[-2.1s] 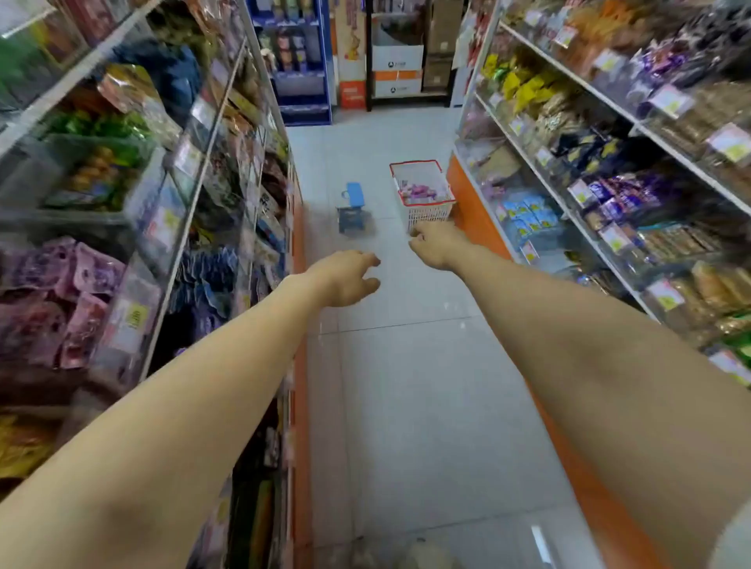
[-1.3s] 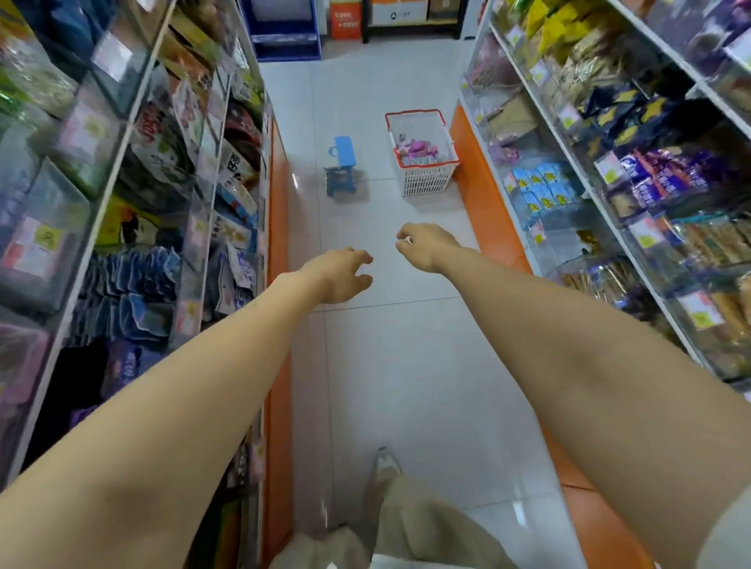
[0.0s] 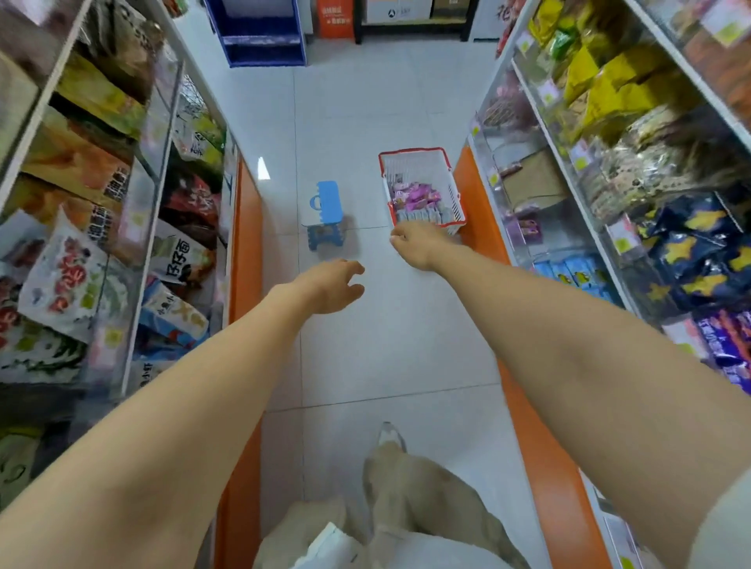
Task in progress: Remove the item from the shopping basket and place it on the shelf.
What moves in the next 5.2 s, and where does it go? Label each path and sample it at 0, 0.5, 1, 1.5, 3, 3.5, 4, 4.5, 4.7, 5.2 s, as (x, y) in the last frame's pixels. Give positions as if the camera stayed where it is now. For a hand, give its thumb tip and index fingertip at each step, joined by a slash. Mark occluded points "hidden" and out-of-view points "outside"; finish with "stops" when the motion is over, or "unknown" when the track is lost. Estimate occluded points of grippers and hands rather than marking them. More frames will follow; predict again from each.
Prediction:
left hand: (361, 283)/(361, 264) (350, 183)/(353, 175) (327, 98)/(332, 95) (323, 48)/(327, 50) outside outside (441, 11)/(449, 22) (444, 92)/(446, 101) (438, 122)/(441, 131) (423, 183)/(430, 190)
right hand: (396, 233)/(397, 237) (387, 146)/(384, 154) (372, 61)/(372, 63) (361, 33)/(361, 39) outside outside (468, 29)/(468, 40) (467, 113)/(468, 121) (459, 146)/(461, 152) (437, 202)/(443, 206)

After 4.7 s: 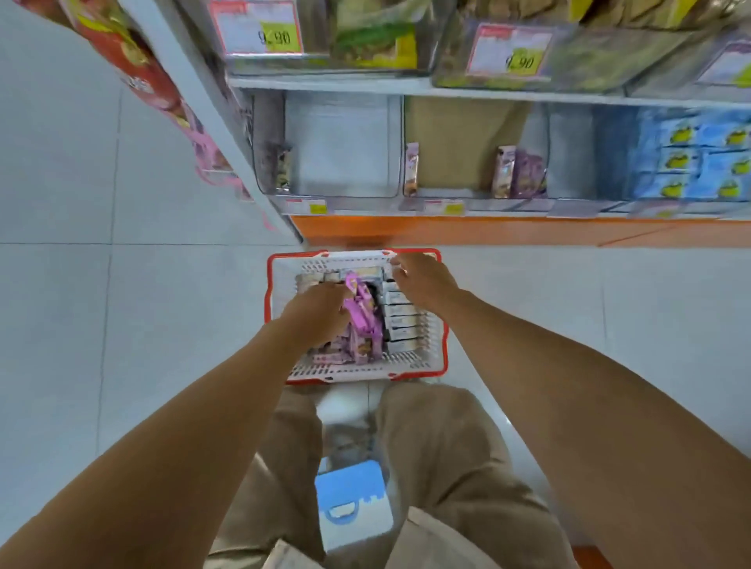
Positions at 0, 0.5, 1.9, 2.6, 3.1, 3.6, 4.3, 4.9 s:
small white-grey snack packet: hidden (401, 272) (365, 290) (335, 313) (323, 274) (313, 163) (310, 159) (299, 162)
left hand: (341, 307)/(347, 298) (358, 312)/(366, 298) (357, 310)/(357, 299) (319, 314)/(323, 316) (289, 255)/(307, 267) (285, 231)/(276, 194) (279, 223)/(277, 190) (269, 222)/(274, 193)
right hand: (396, 268)/(391, 260) (396, 292)/(396, 280) (373, 286)/(379, 278) (343, 322)/(343, 305) (324, 288)/(314, 274) (308, 172)/(308, 153) (303, 171)/(311, 162) (303, 175)/(293, 170)

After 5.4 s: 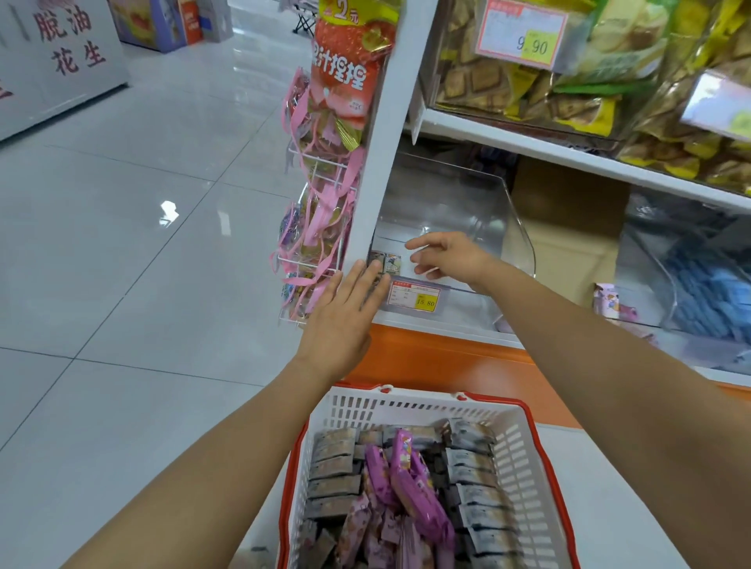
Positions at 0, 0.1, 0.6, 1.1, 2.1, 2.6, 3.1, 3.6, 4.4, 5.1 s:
small white-grey snack packet: (468, 433) (468, 433) (468, 433) (459, 432) (433, 376) (438, 314) (421, 253) (408, 266) stops
left hand: (355, 324)/(382, 273) (361, 336)/(383, 290) (393, 416)/(410, 373) (394, 417)/(404, 375) (407, 356)/(401, 363) (410, 286)/(406, 280) (361, 317)/(392, 269) (361, 313)/(391, 269) (398, 347)/(421, 310) (420, 420)/(425, 379)
right hand: (417, 257)/(407, 248) (425, 252)/(414, 243) (452, 393)/(443, 387) (464, 438)/(463, 418) (441, 390)/(448, 370) (453, 325)/(444, 299) (421, 256)/(423, 244) (410, 277)/(412, 268) (455, 273)/(443, 266) (470, 427)/(467, 420)

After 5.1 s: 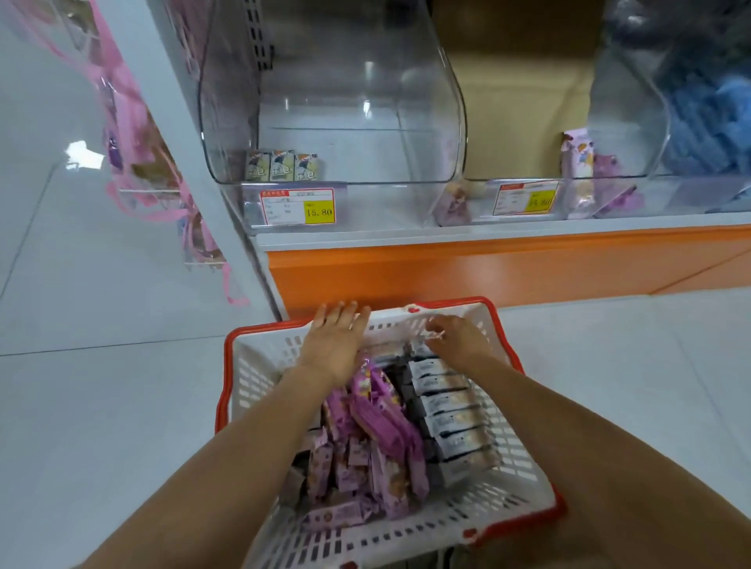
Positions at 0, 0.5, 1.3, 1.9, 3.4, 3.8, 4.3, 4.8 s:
small white-grey snack packet: (425, 344) (419, 351) (378, 297) (332, 202) (330, 167) stops
left hand: (366, 346)/(367, 300) (360, 349)/(367, 300) (337, 287)/(357, 307) (265, 214)/(261, 200) (252, 257)/(258, 170) (312, 295)/(329, 237) (349, 345)/(352, 294) (350, 348)/(348, 303)
right hand: (429, 337)/(426, 329) (424, 351)/(425, 338) (391, 317)/(397, 289) (348, 219)/(332, 187) (334, 149)/(323, 152) (370, 183)/(354, 175) (422, 339)/(417, 336) (414, 377)/(417, 358)

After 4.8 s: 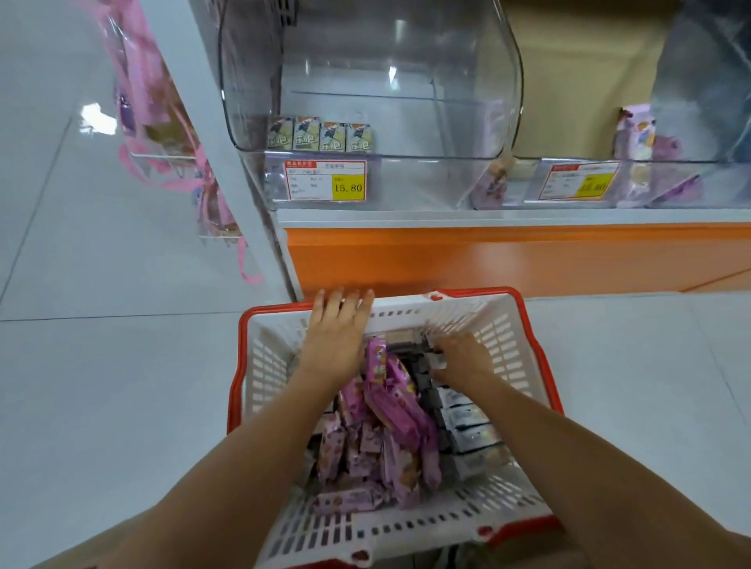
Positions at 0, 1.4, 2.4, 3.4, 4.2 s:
small white-grey snack packet: (435, 358) (365, 192) (386, 139) stops
left hand: (368, 334)/(368, 286) (319, 171)/(294, 133) (285, 232)/(306, 148) (353, 308)/(366, 271) (364, 333)/(366, 283)
right hand: (431, 366)/(435, 346) (390, 213)/(386, 186) (398, 148)/(403, 155) (422, 249)/(412, 242) (424, 378)/(436, 362)

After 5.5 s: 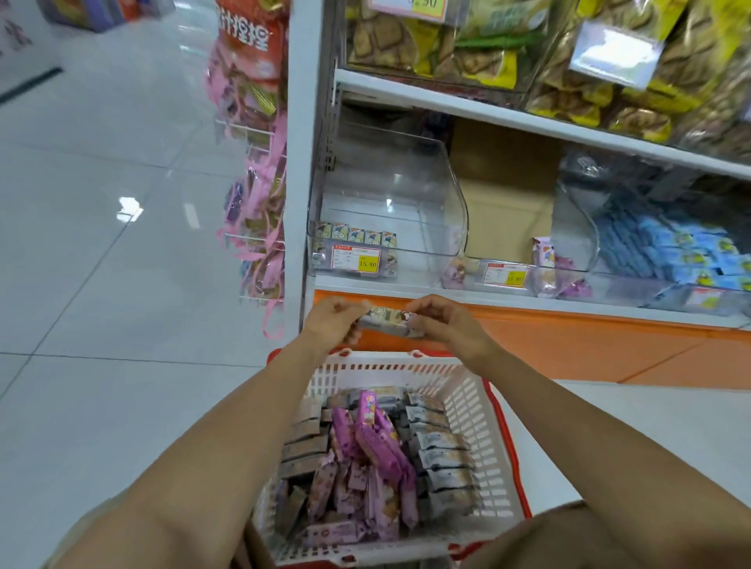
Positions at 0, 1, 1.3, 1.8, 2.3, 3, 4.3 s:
small white-grey snack packet: (391, 320) (407, 223) (404, 240) (406, 246) stops
small white-grey snack packet: hidden hidden hidden hidden hidden (423, 392) (400, 362)
left hand: (370, 303)/(365, 316) (325, 281)/(354, 233) (325, 283)/(354, 241) (326, 282)/(354, 240) (341, 289)/(354, 234) (363, 376)/(367, 335) (367, 360)/(362, 340)
right hand: (409, 322)/(406, 314) (410, 219)/(411, 214) (409, 238)/(409, 236) (412, 242)/(417, 246) (408, 236)/(399, 228) (422, 376)/(418, 373) (409, 363)/(411, 350)

